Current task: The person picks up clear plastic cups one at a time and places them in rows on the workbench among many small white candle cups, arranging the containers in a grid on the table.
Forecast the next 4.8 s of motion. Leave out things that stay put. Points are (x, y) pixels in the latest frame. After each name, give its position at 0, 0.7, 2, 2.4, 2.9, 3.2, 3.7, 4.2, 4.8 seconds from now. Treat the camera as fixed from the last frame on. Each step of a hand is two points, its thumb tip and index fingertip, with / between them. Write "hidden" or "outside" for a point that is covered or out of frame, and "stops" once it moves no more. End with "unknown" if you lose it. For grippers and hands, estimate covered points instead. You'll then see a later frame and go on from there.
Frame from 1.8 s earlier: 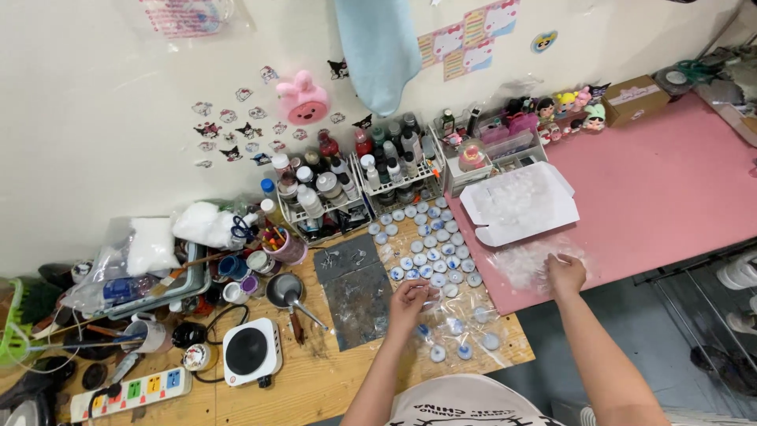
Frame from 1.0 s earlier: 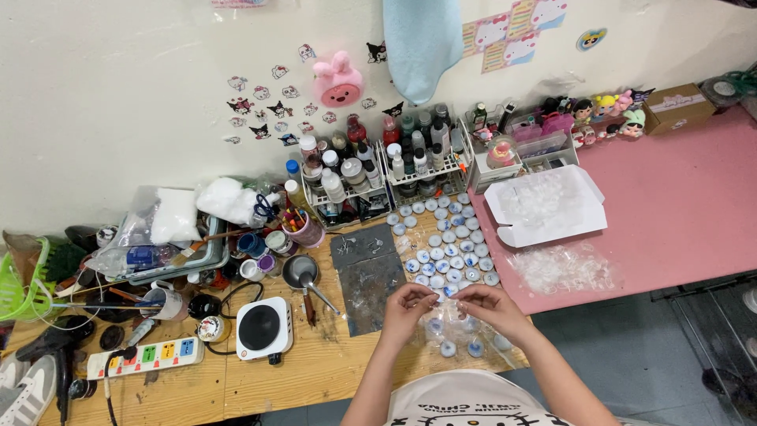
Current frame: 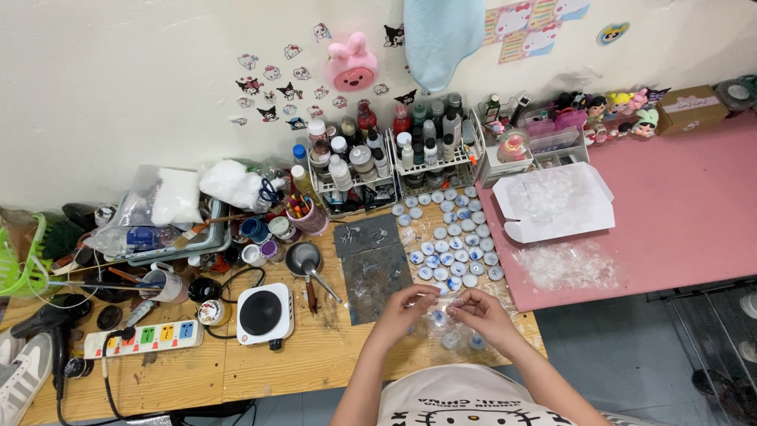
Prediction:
small clear plastic bag: (442, 319) (439, 322) (425, 282) (410, 282) (409, 269) (408, 267) (419, 257) (423, 269) (428, 274)
blue and white tealight candle: hidden hidden hidden hidden (454, 212) (450, 208) (428, 229) (420, 252) (430, 255)
left hand: (433, 298)/(438, 293) (427, 312)/(430, 302) (419, 271)/(414, 271) (406, 260)/(408, 263) (409, 253)/(409, 253) (410, 251)/(410, 247) (418, 252)/(417, 237) (420, 263)/(414, 243) (427, 260)/(422, 245)
right hand: (456, 312)/(456, 307) (443, 301)/(437, 300) (430, 262)/(426, 264) (446, 218)/(451, 215) (451, 223)/(461, 208) (446, 217)/(455, 201) (437, 241)/(426, 217) (432, 262)/(407, 244) (437, 265)/(427, 249)

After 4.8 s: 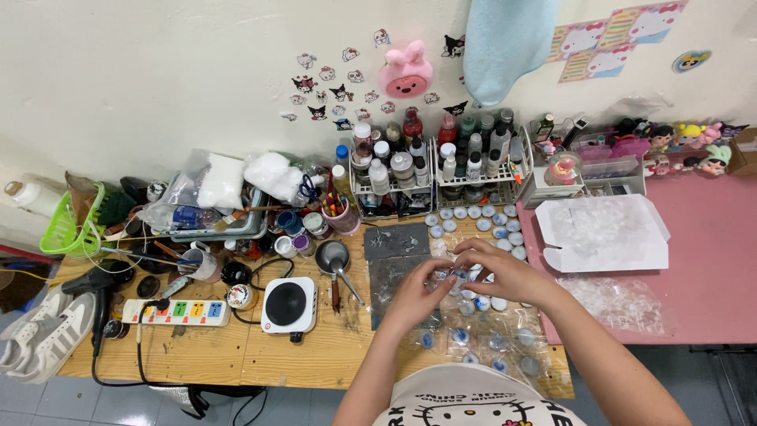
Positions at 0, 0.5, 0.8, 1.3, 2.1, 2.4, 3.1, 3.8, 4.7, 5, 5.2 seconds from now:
small clear plastic bag: (454, 295) (460, 307) (463, 314) (474, 322) (482, 326) (487, 325) (490, 333) (479, 326) (433, 357) (437, 356) (442, 352)
blue and white tealight candle: (459, 276) (465, 290) (468, 301) (477, 310) (480, 335) (485, 334) (490, 347) (477, 337) (432, 362) (435, 360) (442, 357)
left hand: (455, 280)/(451, 264) (456, 299)/(448, 288) (461, 304)/(458, 297) (469, 310)/(465, 304) (474, 306)/(474, 294) (476, 300)/(475, 274) (467, 298)/(481, 302) (468, 305)/(465, 285) (428, 359)/(424, 353) (426, 354)/(424, 354) (421, 354)/(421, 353)
right hand: (465, 287)/(456, 269) (474, 294)/(462, 274) (476, 316)/(463, 289) (483, 323)/(479, 299) (503, 309)/(513, 280) (513, 312)/(509, 304) (525, 317)/(508, 310) (497, 319)/(497, 299) (444, 364)/(442, 349) (450, 367)/(445, 348) (457, 367)/(450, 346)

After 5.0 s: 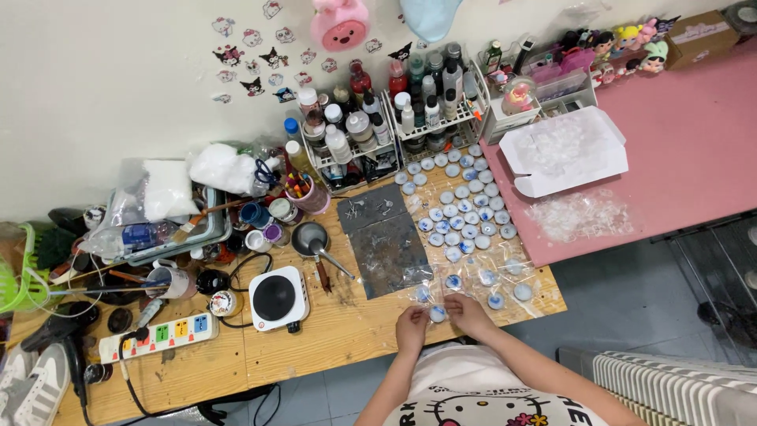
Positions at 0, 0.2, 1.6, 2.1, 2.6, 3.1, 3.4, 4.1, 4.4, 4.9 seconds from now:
small clear plastic bag: hidden hidden (569, 227) (548, 244) (522, 256) (485, 270) (470, 274) (452, 262) (438, 252) (434, 243)
left hand: (427, 310)/(425, 311) (423, 311)/(422, 310) (557, 225)/(536, 216) (537, 234)/(537, 229) (513, 252)/(505, 235) (487, 281)/(485, 249) (463, 265)/(465, 256) (452, 243)/(446, 247) (434, 240)/(431, 231) (429, 233)/(428, 223)
right hand: (452, 316)/(443, 299) (459, 314)/(448, 296) (581, 245)/(577, 229) (578, 244)/(575, 223) (543, 238)/(532, 235) (499, 256)/(492, 257) (482, 258)/(477, 256) (471, 189)/(471, 185) (461, 175)/(470, 155) (448, 173)/(456, 155)

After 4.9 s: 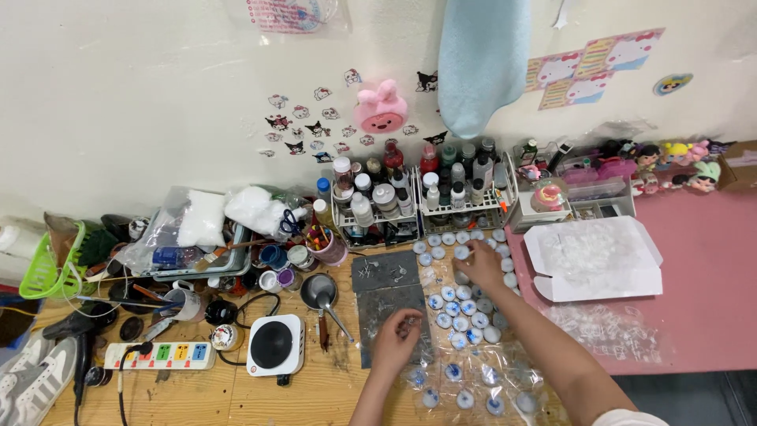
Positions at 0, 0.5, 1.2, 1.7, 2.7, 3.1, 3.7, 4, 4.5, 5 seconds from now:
small clear plastic bag: (421, 341) (440, 343) (450, 378) (459, 380) (470, 379) (475, 381) (468, 399) (460, 393) (470, 380) (472, 373)
pale blue tealight candle: (461, 252) (445, 325) (455, 354) (460, 356) (470, 357) (478, 363) (465, 410) (458, 401) (470, 391) (471, 378)
left hand: (418, 329)/(420, 318) (440, 333)/(438, 317) (452, 361)/(452, 337) (462, 368)/(459, 341) (468, 367)/(466, 341) (471, 386)/(461, 354) (461, 383)/(458, 375) (456, 365)/(452, 357) (458, 353)/(449, 325) (453, 348)/(455, 340)
right hand: (456, 264)/(466, 248) (455, 339)/(438, 314) (471, 360)/(455, 340) (468, 362)/(460, 343) (490, 348)/(487, 337) (498, 343)/(499, 335) (492, 361)/(494, 349) (482, 375)/(479, 344) (493, 357)/(484, 343) (499, 363)/(493, 355)

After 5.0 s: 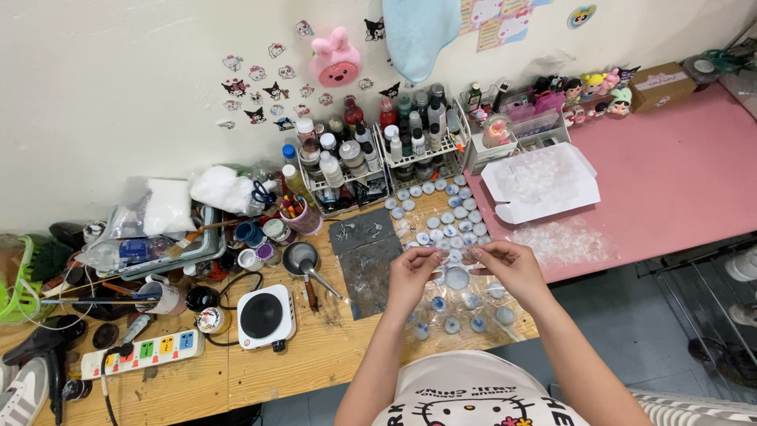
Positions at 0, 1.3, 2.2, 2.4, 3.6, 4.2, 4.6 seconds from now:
small clear plastic bag: (457, 267) (453, 282) (440, 306) (427, 300) (392, 283) stops
pale blue tealight candle: (457, 277) (454, 291) (440, 311) (428, 307) hidden hidden hidden
blue and white tealight candle: hidden hidden (438, 275) (438, 275) (434, 267) (428, 255) (428, 258)
blue and white tealight candle: hidden hidden (450, 268) (450, 268) (450, 268) (440, 257) (440, 251)
left hand: (436, 257)/(437, 252) (432, 254)/(442, 255) (427, 310)/(425, 302) (417, 305)/(417, 301) (438, 270)/(425, 256) (433, 257)/(419, 241) (432, 266)/(419, 257)
right hand: (478, 254)/(471, 251) (474, 264)/(460, 257) (449, 302)/(444, 302) (445, 302)/(440, 300) (460, 266)/(470, 254) (445, 247)/(456, 230) (459, 236)/(468, 225)

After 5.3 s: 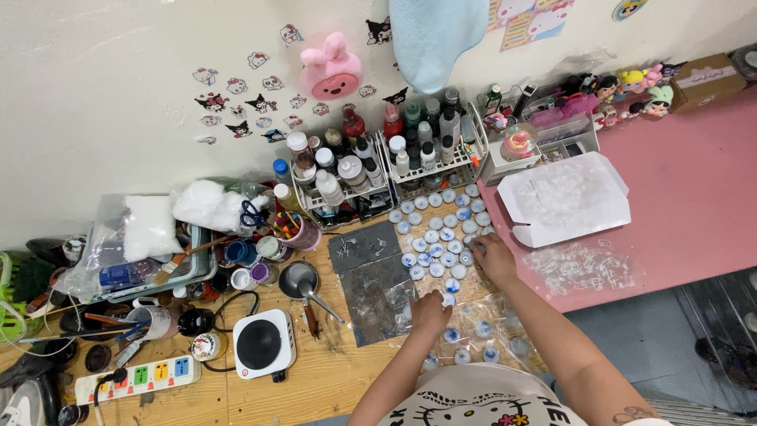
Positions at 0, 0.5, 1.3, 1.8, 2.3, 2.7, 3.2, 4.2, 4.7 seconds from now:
left hand: (450, 309)/(440, 301) (449, 313)/(446, 315) (450, 306)/(444, 292) (449, 307)/(444, 291) (461, 317)/(455, 307) (452, 301)/(441, 287) (453, 295)/(442, 284) (532, 290)/(522, 279) (534, 283)/(529, 280)
right hand: (472, 249)/(474, 240) (471, 252)/(468, 240) (477, 272)/(481, 268) (462, 284)/(469, 271) (476, 293)/(498, 290) (479, 284)/(494, 274) (483, 283)/(502, 270) (545, 308)/(549, 294) (550, 306)/(553, 292)

